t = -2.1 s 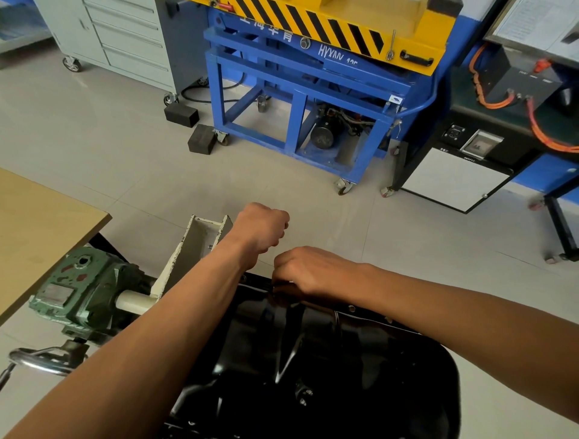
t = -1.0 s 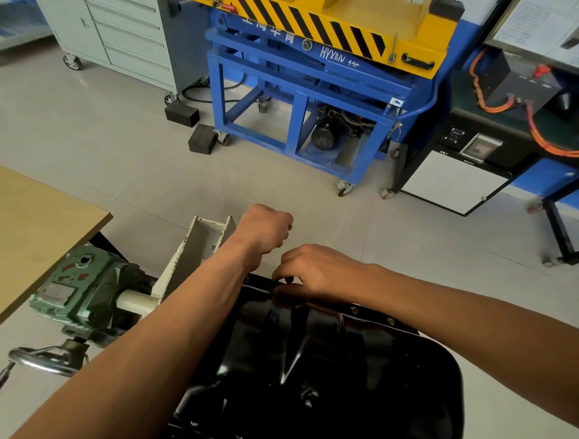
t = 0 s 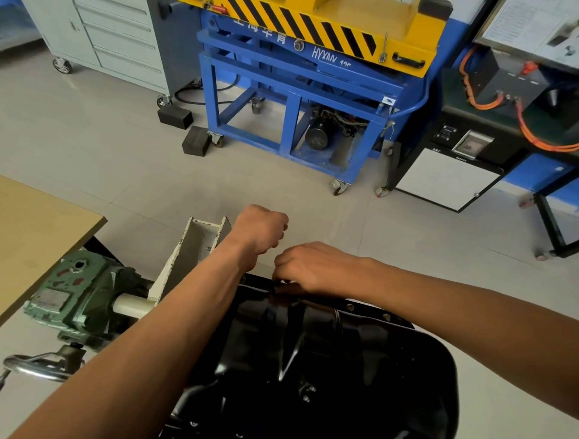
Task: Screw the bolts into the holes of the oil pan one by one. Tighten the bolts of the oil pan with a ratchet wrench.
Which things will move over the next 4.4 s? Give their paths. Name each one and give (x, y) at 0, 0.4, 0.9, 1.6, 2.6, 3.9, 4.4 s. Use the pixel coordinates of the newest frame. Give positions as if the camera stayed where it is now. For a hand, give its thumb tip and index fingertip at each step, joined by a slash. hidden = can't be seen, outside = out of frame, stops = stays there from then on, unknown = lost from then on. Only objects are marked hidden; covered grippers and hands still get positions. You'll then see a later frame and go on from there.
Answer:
left hand: (282, 222)/(286, 229) (281, 223)/(285, 231) (281, 222)/(286, 230) (289, 220)/(284, 231) (253, 233)/(247, 251) outside outside
right hand: (270, 285)/(279, 281) (273, 288)/(271, 283) (270, 287)/(285, 281) (280, 283)/(282, 284) (407, 276)/(393, 293) outside outside

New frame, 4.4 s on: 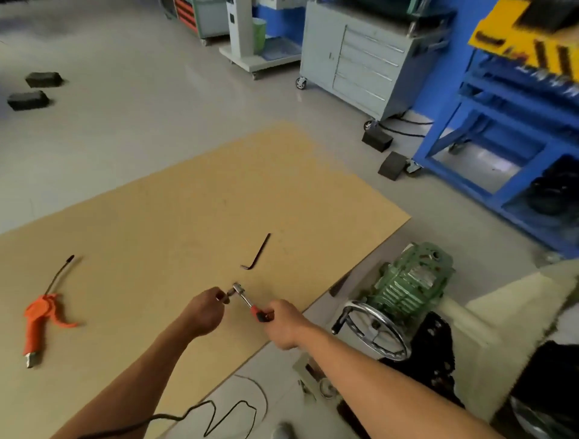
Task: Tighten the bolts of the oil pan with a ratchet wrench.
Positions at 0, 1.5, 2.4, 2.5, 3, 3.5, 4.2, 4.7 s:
ratchet wrench with red handle: (249, 303) outside outside outside outside outside outside outside
left hand: (217, 301)/(226, 301) outside outside outside outside outside outside outside
right hand: (257, 320)/(259, 322) outside outside outside outside outside outside outside

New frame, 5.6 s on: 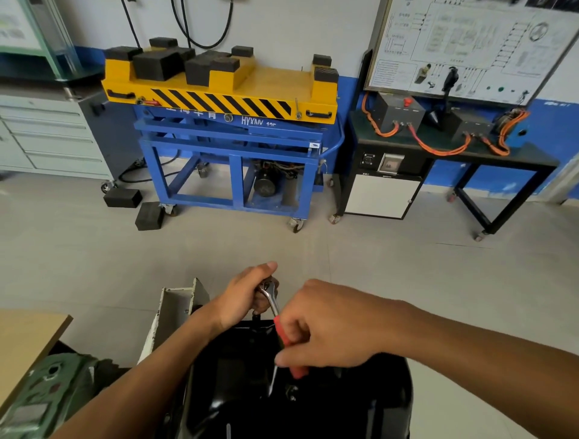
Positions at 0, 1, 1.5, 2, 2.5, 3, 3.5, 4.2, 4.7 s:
ratchet wrench with red handle: (276, 314) (290, 300) (281, 259) (279, 309) (284, 262) (295, 295) (296, 292) (266, 317) (279, 266)
left hand: (277, 265)/(264, 299) (273, 261)/(255, 293) (276, 262)/(259, 290) (271, 261)/(257, 291) (275, 262)/(258, 291) (273, 261)/(257, 293) (270, 267)/(260, 298) (269, 265)/(266, 291) (260, 265)/(249, 292)
right hand: (278, 354)/(311, 351) (309, 318)/(332, 315) (302, 243)/(304, 246) (291, 354)/(317, 346) (313, 242)/(309, 243) (309, 319)/(328, 311) (329, 313)/(337, 293) (260, 366)/(297, 361) (298, 253)/(305, 251)

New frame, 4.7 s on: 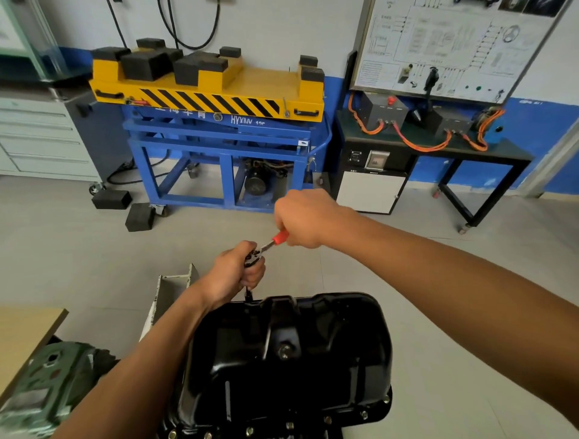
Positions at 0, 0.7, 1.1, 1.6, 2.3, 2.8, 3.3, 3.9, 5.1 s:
ratchet wrench with red handle: (271, 244) (261, 278) (264, 240) (262, 280) (268, 242) (258, 286) (270, 241) (261, 286) (278, 279)
left hand: (253, 246)/(243, 268) (254, 237)/(250, 265) (262, 234)/(246, 269) (266, 239)/(251, 272) (266, 240)/(248, 269) (262, 241)/(257, 267) (270, 245)/(250, 268) (268, 241)/(255, 271) (270, 244)/(253, 272)
right hand: (288, 233)/(293, 229) (271, 307)/(293, 310) (286, 226)/(279, 231) (263, 310)/(294, 314) (288, 230)/(292, 234) (248, 316)/(280, 318) (293, 223)/(290, 230) (254, 324)/(293, 313) (297, 313)/(316, 308)

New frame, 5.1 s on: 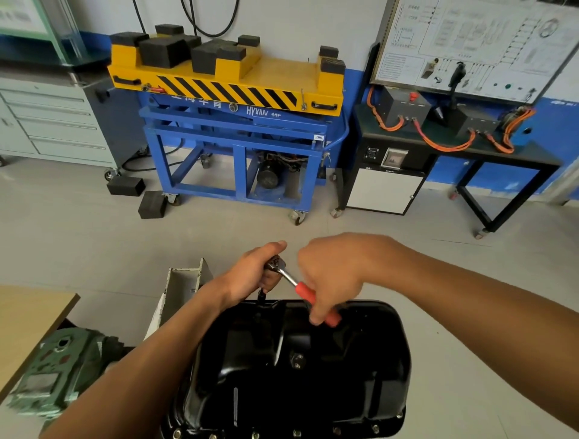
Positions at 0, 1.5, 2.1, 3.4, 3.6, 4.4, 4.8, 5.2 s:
ratchet wrench with red handle: (293, 282) (287, 245) (292, 281) (256, 237) (268, 253) (254, 235) (304, 287) (265, 249)
left hand: (285, 244)/(267, 273) (278, 239)/(262, 268) (281, 235)/(262, 269) (271, 281)/(275, 281) (273, 279)/(271, 280) (272, 280)/(272, 280) (272, 279)/(269, 280) (269, 280)/(263, 285)
right hand: (312, 320)/(333, 317) (302, 234)/(309, 236) (299, 311)/(320, 301) (285, 249)/(277, 259) (271, 267)/(278, 253) (284, 243)/(269, 260) (261, 268)/(283, 267) (284, 244)/(276, 258)

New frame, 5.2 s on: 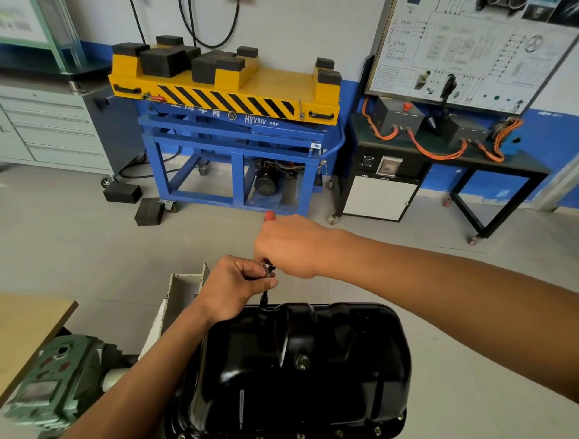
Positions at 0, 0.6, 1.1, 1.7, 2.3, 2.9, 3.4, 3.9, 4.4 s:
ratchet wrench with red handle: (269, 253) (294, 294) (255, 242) (295, 297) (259, 241) (272, 258) (276, 261) (269, 260) (269, 250)
left hand: (272, 283)/(267, 289) (269, 283)/(267, 283) (278, 285)/(278, 281) stops
right hand: (287, 248)/(280, 261) (264, 271)/(285, 274) (278, 278)/(275, 275) (269, 262)/(274, 264) (283, 264)/(260, 265) (276, 269)/(289, 263) (276, 281)/(295, 263) (267, 271)/(287, 268) (267, 275)/(268, 257)

